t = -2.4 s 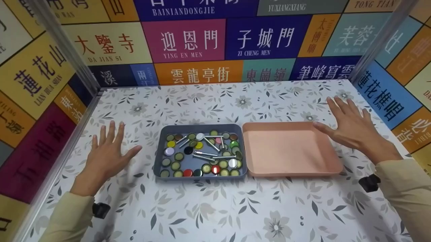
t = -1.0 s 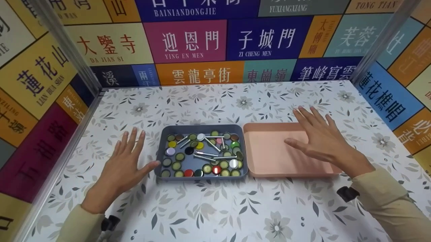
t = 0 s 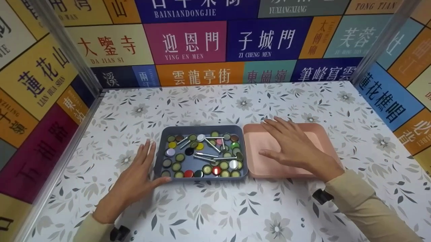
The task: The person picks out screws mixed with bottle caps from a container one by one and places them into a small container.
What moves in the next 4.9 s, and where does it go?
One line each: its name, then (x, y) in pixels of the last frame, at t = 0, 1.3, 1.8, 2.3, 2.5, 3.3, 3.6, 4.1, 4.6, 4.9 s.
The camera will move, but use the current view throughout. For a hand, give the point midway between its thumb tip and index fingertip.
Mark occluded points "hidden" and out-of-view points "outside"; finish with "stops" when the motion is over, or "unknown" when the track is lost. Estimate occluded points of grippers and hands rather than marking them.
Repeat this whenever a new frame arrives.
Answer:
long silver screw: (226, 158) (226, 158) (226, 158) (226, 158) (226, 158) (226, 158) (223, 157) (225, 152) (233, 143) (236, 142)
right hand: (265, 134) (235, 148) (233, 152) (235, 154) (234, 154) (234, 156) (234, 155) (235, 148) (245, 140) (249, 138)

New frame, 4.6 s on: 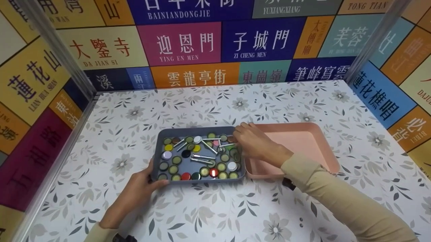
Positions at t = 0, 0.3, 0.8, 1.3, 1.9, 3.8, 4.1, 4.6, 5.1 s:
long silver screw: (230, 145) (233, 144) (242, 141) (251, 137) (256, 134) hidden (255, 137) stops
right hand: (242, 141) (246, 139) (252, 136) (262, 134) (267, 131) unknown

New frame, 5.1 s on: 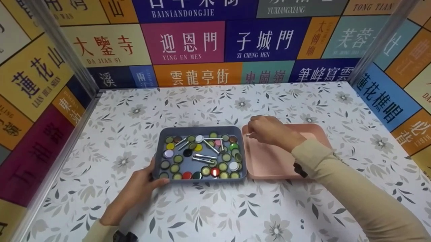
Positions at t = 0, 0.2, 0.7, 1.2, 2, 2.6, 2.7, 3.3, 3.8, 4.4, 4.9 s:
right hand: (254, 132) (250, 133) (237, 139) (228, 144) (216, 152) (212, 157) (212, 157) (212, 159) (211, 159) (214, 154) (216, 155)

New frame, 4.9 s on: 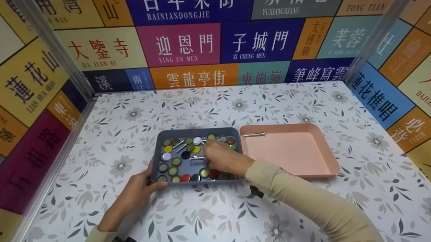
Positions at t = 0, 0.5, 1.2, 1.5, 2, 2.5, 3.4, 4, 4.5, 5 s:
long silver screw: (201, 158) (203, 154) (211, 150) (216, 146) (223, 141) (233, 138) (250, 135) (254, 136) stops
right hand: (214, 156) (215, 150) (223, 145) (229, 140) (235, 137) (244, 133) (259, 130) (264, 131) (270, 129) (263, 135)

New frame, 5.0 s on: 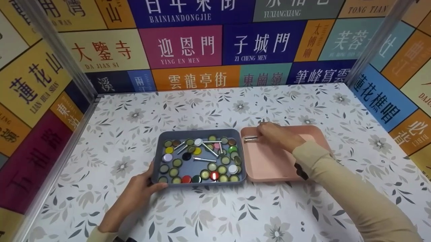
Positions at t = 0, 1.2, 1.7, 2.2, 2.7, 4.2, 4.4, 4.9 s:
right hand: (264, 136) (264, 136) (263, 134) (254, 134) (246, 134) (219, 149) (218, 151) (218, 154)

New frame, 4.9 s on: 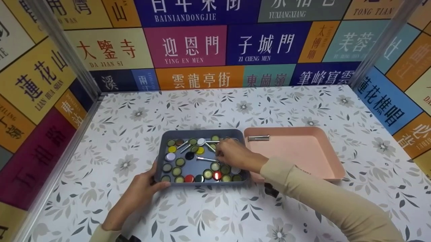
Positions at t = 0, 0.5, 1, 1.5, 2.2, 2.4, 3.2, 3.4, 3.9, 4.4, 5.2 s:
long silver screw: (207, 159) (207, 159) (207, 159) (207, 161) (205, 159) (206, 157) (209, 151) (211, 150) (215, 144) (221, 141) (234, 140)
right hand: (221, 154) (220, 157) (221, 158) (221, 158) (222, 155) (221, 153) (223, 146) (224, 146) (229, 141) (236, 138) (249, 137)

